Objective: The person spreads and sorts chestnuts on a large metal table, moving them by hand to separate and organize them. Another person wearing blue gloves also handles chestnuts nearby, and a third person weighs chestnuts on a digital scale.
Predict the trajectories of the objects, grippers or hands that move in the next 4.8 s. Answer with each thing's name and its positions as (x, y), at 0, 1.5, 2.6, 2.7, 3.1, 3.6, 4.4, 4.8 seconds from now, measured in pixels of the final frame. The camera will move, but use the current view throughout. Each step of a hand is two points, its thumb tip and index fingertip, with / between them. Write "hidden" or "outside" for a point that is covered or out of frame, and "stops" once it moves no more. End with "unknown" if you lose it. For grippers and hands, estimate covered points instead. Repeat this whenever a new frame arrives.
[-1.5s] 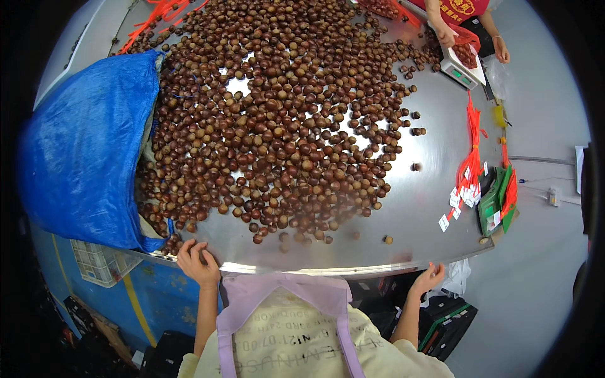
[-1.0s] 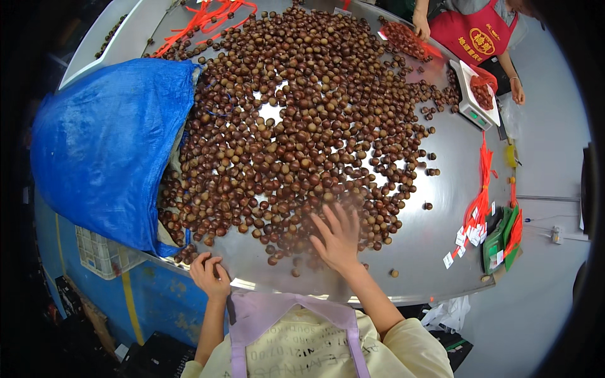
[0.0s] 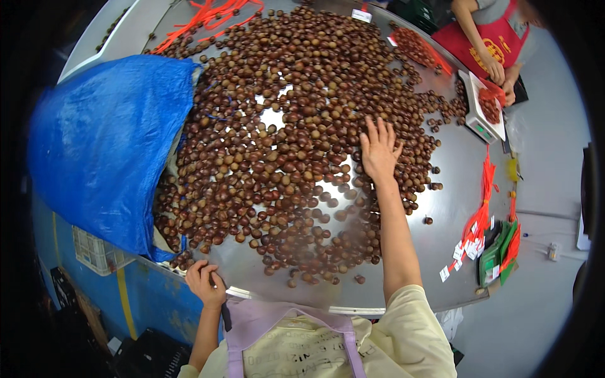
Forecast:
pile of brown chestnuts: (298, 142) (286, 154) (289, 148) (290, 147) (288, 150) (296, 142) (295, 136) (285, 135)
small handful of chestnuts: hidden hidden hidden hidden hidden hidden (256, 255) (65, 43)
left hand: (213, 272)/(213, 269) (219, 275)/(220, 271) (192, 222)/(186, 214) (197, 223)/(191, 216) (185, 196)/(187, 193) (203, 168)/(192, 167) (243, 239)/(260, 235) (51, 70)/(78, 65)
right hand: (362, 136)/(369, 120) (288, 148)/(297, 122) (285, 168)/(284, 149) stops

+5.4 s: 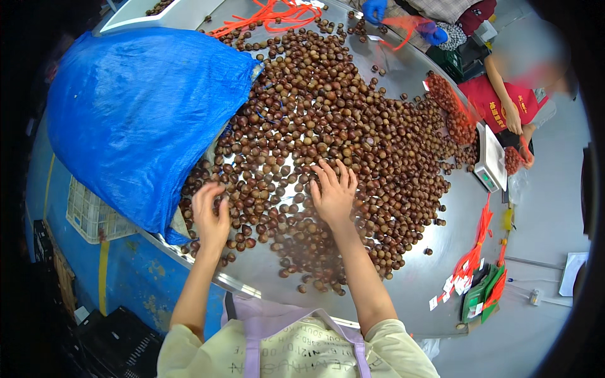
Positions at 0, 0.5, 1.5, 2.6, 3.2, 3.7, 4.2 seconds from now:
pile of brown chestnuts: (326, 156) (322, 153) (324, 158) (332, 158) (314, 181) (327, 191) (328, 185)
dark brown chestnut: hidden (218, 272) (216, 271) (216, 270) (218, 267) (219, 263) (221, 260)
left hand: (225, 201)/(221, 191) (226, 264)/(223, 263) (224, 263)/(219, 262) (224, 262)/(219, 260) (226, 260)/(221, 258) (227, 254)/(223, 253) (229, 252)/(224, 251)
right hand: (314, 181)/(317, 168) (328, 165)/(335, 149) (374, 130)/(382, 124) (332, 151)/(335, 134) (406, 158)/(416, 147) (323, 240)/(331, 220) (278, 269)/(274, 254)

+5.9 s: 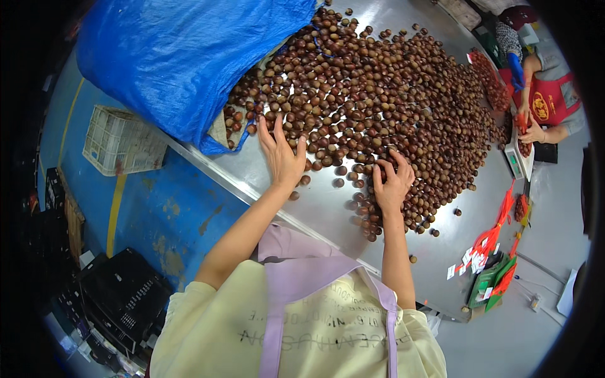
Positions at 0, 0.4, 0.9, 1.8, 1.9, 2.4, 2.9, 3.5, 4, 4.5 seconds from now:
pile of brown chestnuts: (378, 113) (386, 113) (376, 125) (367, 114) (368, 115) (362, 110) (367, 120) stops
dark chestnut: hidden hidden hidden hidden hidden hidden (448, 283) (448, 283) (436, 273) (415, 251)
left hand: (303, 140)/(278, 118) (351, 133)/(350, 106) (312, 196)/(303, 155) (280, 187)/(277, 190) (280, 187)/(277, 189) (280, 186)/(278, 189) (284, 180)/(285, 183) (312, 177)/(312, 185) (257, 165)/(257, 168) (264, 167)/(262, 169)
right hand: (378, 167)/(381, 163) (377, 167)/(381, 165) (388, 223)/(411, 209) (392, 91)/(396, 82) (391, 92)/(395, 83) (395, 94)/(397, 89) (381, 132)/(387, 126) (406, 224)/(413, 218) (433, 269)/(438, 267) (409, 245)/(422, 240)

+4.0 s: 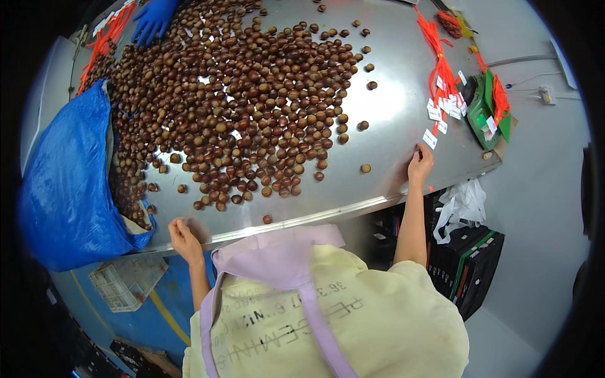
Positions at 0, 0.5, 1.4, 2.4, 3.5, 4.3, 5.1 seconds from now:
pile of brown chestnuts: (232, 109) (232, 109) (224, 104) (224, 97) (211, 96) (212, 92) (207, 94)
dark chestnut: (419, 153) (362, 160) hidden hidden hidden hidden hidden
right hand: (415, 152)/(419, 145) (356, 158)/(366, 142) (268, 116)/(286, 93) (335, 101)/(355, 91) (370, 64)/(378, 61) (290, 59)/(297, 43) (359, 42)/(371, 37)

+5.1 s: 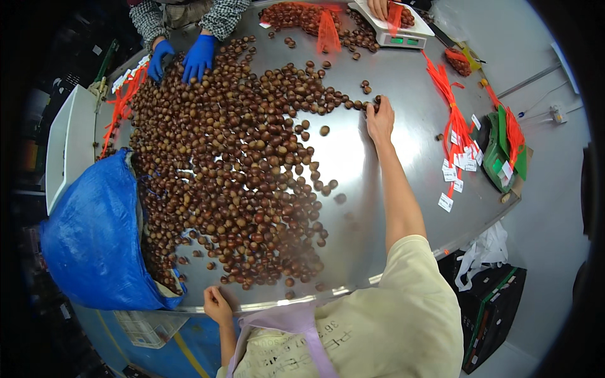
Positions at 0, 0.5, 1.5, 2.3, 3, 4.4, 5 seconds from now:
pile of brown chestnuts: (227, 165) (227, 169) (236, 173) (235, 171) (238, 169) (237, 180) (234, 176)
right hand: (369, 105)/(380, 96) (289, 104)/(297, 89) (251, 174)/(253, 145) (235, 242)/(224, 220) (228, 205)/(220, 196) (270, 224)/(264, 206) (317, 191)/(313, 178)

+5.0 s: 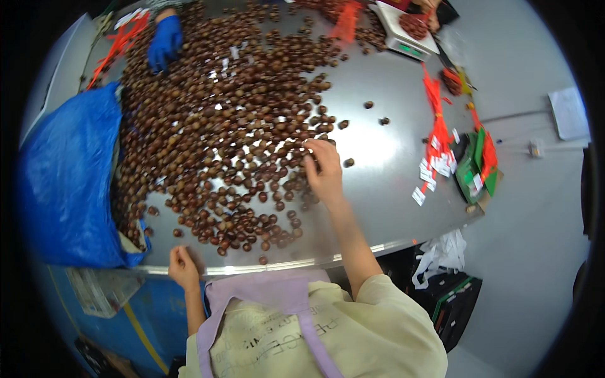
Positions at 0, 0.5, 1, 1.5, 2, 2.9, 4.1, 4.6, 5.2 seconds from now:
pile of brown chestnuts: (222, 132) (224, 128) (224, 128) (220, 121) (214, 113) (210, 138) (223, 111) (215, 121) (203, 126)
right hand: (310, 158)/(310, 144) (419, 141)/(429, 135) (378, 108)/(377, 104) (290, 75)/(294, 64) (229, 147)/(229, 134) (244, 228)/(240, 223) (227, 219)/(225, 214) (270, 139)/(271, 117) (215, 124)/(216, 99)

